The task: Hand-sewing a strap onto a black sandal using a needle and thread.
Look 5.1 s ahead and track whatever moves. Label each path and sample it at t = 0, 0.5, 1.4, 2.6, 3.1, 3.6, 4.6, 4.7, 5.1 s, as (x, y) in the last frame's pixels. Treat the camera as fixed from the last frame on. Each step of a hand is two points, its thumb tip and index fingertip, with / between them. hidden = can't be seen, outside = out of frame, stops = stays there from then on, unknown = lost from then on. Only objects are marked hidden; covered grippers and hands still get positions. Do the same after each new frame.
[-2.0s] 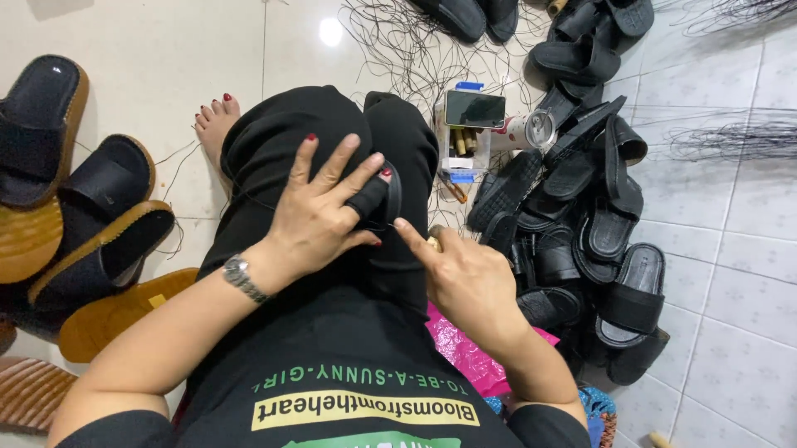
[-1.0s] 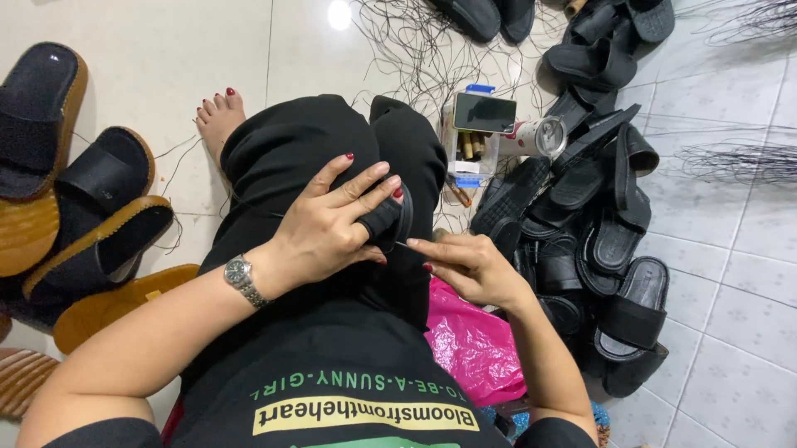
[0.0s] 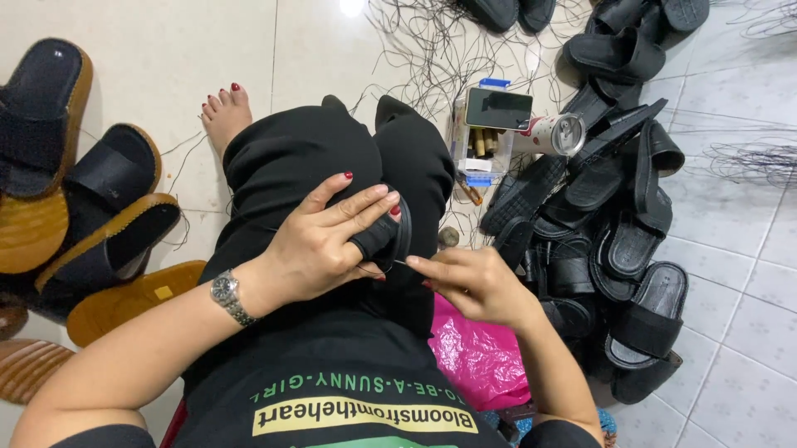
black slide sandal: (396, 236) (389, 229) (387, 243) (391, 240) (395, 244) (382, 245) stops
wooden-handled sewing awl: (421, 269) (407, 265) (409, 271) (447, 313) (467, 293) (497, 314) (427, 274) (428, 273) (423, 424)
black sewing thread: hidden hidden (374, 264) (397, 283) (415, 283) (340, 260) (383, 247) (383, 245) (352, 254)
left hand: (393, 272)/(378, 234) (391, 272)/(375, 227) (361, 288)/(369, 278) (381, 269)/(388, 241) (383, 276)/(376, 264) (307, 250)/(287, 239) (373, 235)/(333, 267) (371, 233)/(335, 267) (319, 252)/(294, 259)
right hand: (429, 280)/(409, 264) (413, 275)/(398, 259) (414, 283)/(408, 268) (404, 313)/(412, 300) (435, 296)/(446, 308) (535, 306)/(529, 297) (395, 252)/(396, 261) (394, 249)/(397, 258) (410, 408)/(376, 400)

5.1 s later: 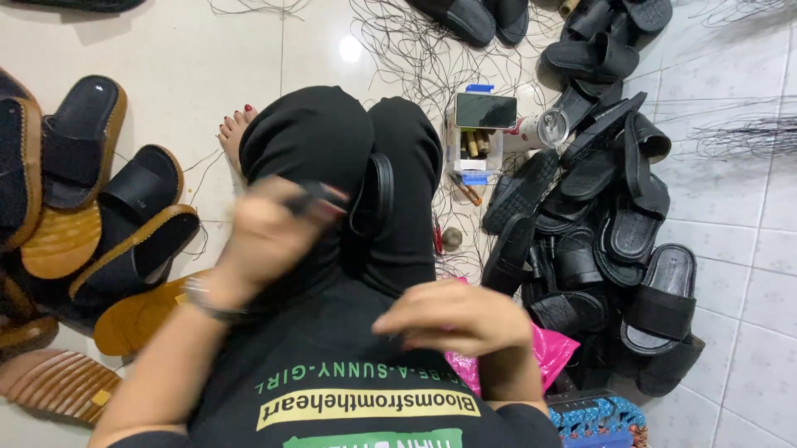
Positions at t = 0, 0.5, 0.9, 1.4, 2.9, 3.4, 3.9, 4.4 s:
wooden-handled sewing awl: (417, 331) (427, 229) (435, 230) (420, 219) (407, 245) (408, 238) (425, 256) (451, 277)
black sewing thread: (351, 214) (340, 216) hidden hidden hidden hidden (380, 241) (393, 256)
left hand: (320, 201)/(299, 211) (310, 215)/(262, 196) (390, 231)/(360, 203) (389, 230)/(354, 204) (376, 239)/(378, 188) (348, 259)/(347, 254) (367, 247)/(373, 232) (377, 232)/(376, 199)
right hand: (405, 319)/(373, 311) (432, 239)/(392, 211) (443, 249)/(406, 208) (428, 236)/(408, 207) (406, 251)/(393, 238) (405, 247)/(401, 234) (444, 275)/(412, 245) (411, 281)/(415, 275)

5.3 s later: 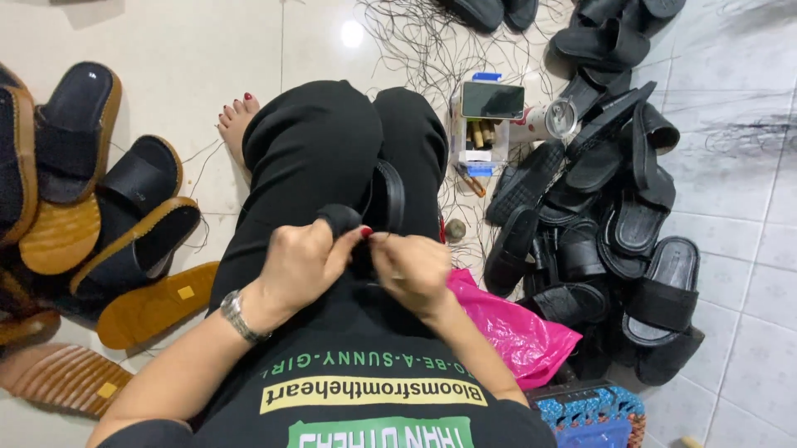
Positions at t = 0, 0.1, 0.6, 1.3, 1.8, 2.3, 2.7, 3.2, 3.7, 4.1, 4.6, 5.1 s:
wooden-handled sewing awl: (398, 271) (527, 277) (435, 257) (441, 263) (431, 240) (444, 240) (425, 229) (412, 224) (412, 250) (406, 248) (458, 290) (477, 270)
black sewing thread: (372, 236) (354, 241) (282, 197) (394, 234) (335, 212) hidden hidden hidden (380, 251) (375, 242) (406, 259) (417, 260)
left hand: (356, 231)/(335, 255) (300, 206)/(270, 239) (381, 223)/(345, 239) (382, 226)/(342, 240) (134, 168)/(92, 171) (395, 240)/(377, 202) (398, 235)/(371, 207) (394, 233)/(382, 193) (365, 261)/(355, 255) (367, 250)/(369, 237) (384, 245)/(387, 220) (385, 241)/(382, 230)
right hand: (407, 244)/(400, 248) (545, 252)/(531, 251) (405, 250)/(409, 230) (403, 253)/(404, 259) (439, 252)/(407, 226) (448, 257)/(416, 217) (435, 243)/(410, 215) (422, 235)/(402, 219) (420, 265)/(417, 254) (414, 260)/(408, 245) (425, 289)/(424, 266) (442, 267)/(445, 269)

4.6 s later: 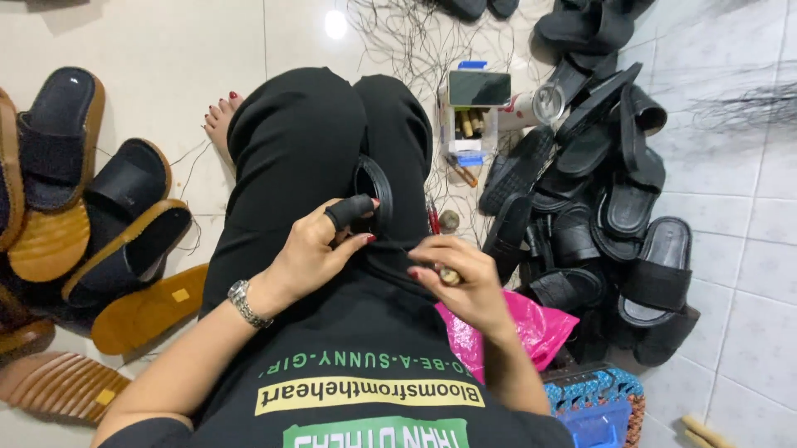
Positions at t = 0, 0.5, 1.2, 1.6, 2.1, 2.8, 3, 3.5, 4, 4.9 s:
wooden-handled sewing awl: (446, 275) (465, 255) (596, 268) (432, 259) (417, 236) (423, 233) (420, 231) (430, 235) (415, 227) (400, 251)
black sewing thread: (392, 248) (405, 249) (308, 208) (376, 243) (372, 217) (313, 216) (323, 219) hidden hidden (274, 237)
left hand: (370, 235)/(372, 210) (372, 231)/(368, 220) (206, 197)/(187, 214) (356, 231)/(336, 235) (360, 199)/(330, 230) (132, 198)/(79, 185) (331, 237)/(290, 201) (383, 244)/(353, 214) (384, 240)/(351, 214) (353, 279)/(359, 258)
right hand: (414, 276)/(411, 253) (431, 254)/(434, 256) (611, 236)/(624, 242) (406, 248)/(410, 221) (383, 220)/(386, 230) (422, 246)/(393, 219) (423, 247)/(393, 217) (432, 249)/(399, 218) (425, 245)/(397, 215) (411, 270)/(402, 251)

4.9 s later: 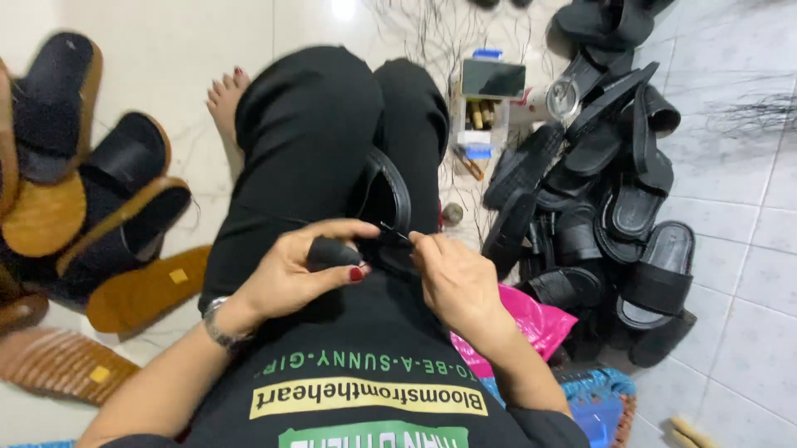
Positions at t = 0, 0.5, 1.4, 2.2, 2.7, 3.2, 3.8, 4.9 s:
wooden-handled sewing awl: (408, 239) (447, 263) (450, 247) (442, 201) (427, 242) (424, 238) (431, 243) (412, 226)
black sewing thread: (280, 219) (390, 237) (397, 241) (392, 217) (376, 236) (382, 212) (317, 214) (262, 189)
left hand: (362, 267)/(369, 246) (375, 238)/(382, 222) (365, 230)/(363, 227) (383, 248)/(352, 221) (364, 238)/(326, 253) (369, 191)/(376, 200) (159, 159)/(116, 152) (389, 227)/(382, 194)
right hand: (419, 259)/(410, 239) (457, 281)/(430, 249) (426, 253)/(418, 250) (436, 190)/(446, 151) (394, 235)/(395, 218) (393, 222)/(392, 232) (426, 259)/(402, 227) (415, 243)/(398, 223)

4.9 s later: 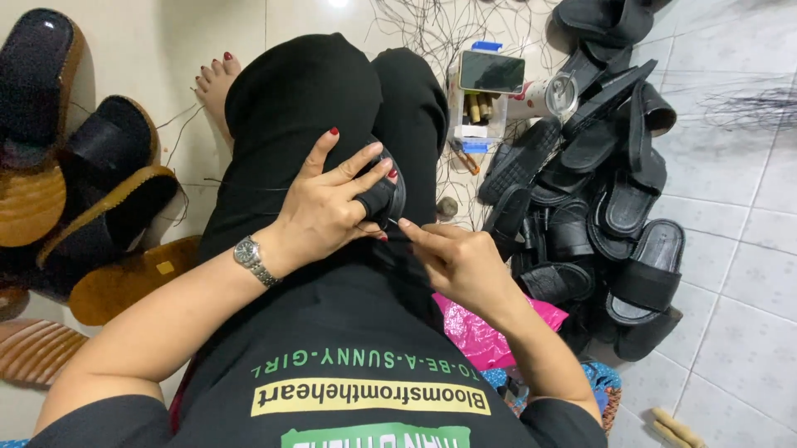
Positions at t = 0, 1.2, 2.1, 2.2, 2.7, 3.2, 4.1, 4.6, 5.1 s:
black slide sandal: (387, 195) (377, 194) (373, 196) (373, 196) (373, 196) (373, 196) (336, 141) (359, 134) (371, 180)
wooden-handled sewing awl: (412, 231) (442, 280) (394, 276) (482, 287) (418, 269) (419, 263) (451, 215) (429, 200) (412, 303)
black sewing thread: (259, 190) (395, 256) (369, 242) (374, 242) (375, 248) (379, 242) (243, 151) hidden hidden
left hand: (389, 231)/(382, 197) (370, 248)/(377, 221) (354, 237)/(348, 247) (309, 216)/(293, 234) (369, 260)/(339, 294) (366, 230)/(341, 246) (210, 164)/(196, 133) (402, 234)/(383, 214) (345, 250)/(350, 191)
right hand: (415, 248)/(397, 228) (435, 294)/(430, 258) (409, 248)/(404, 245) (522, 252)/(520, 248) (388, 259)/(391, 254) (389, 245)/(389, 256) (421, 214)/(416, 181) (403, 191)/(411, 158) (392, 308)/(378, 286)

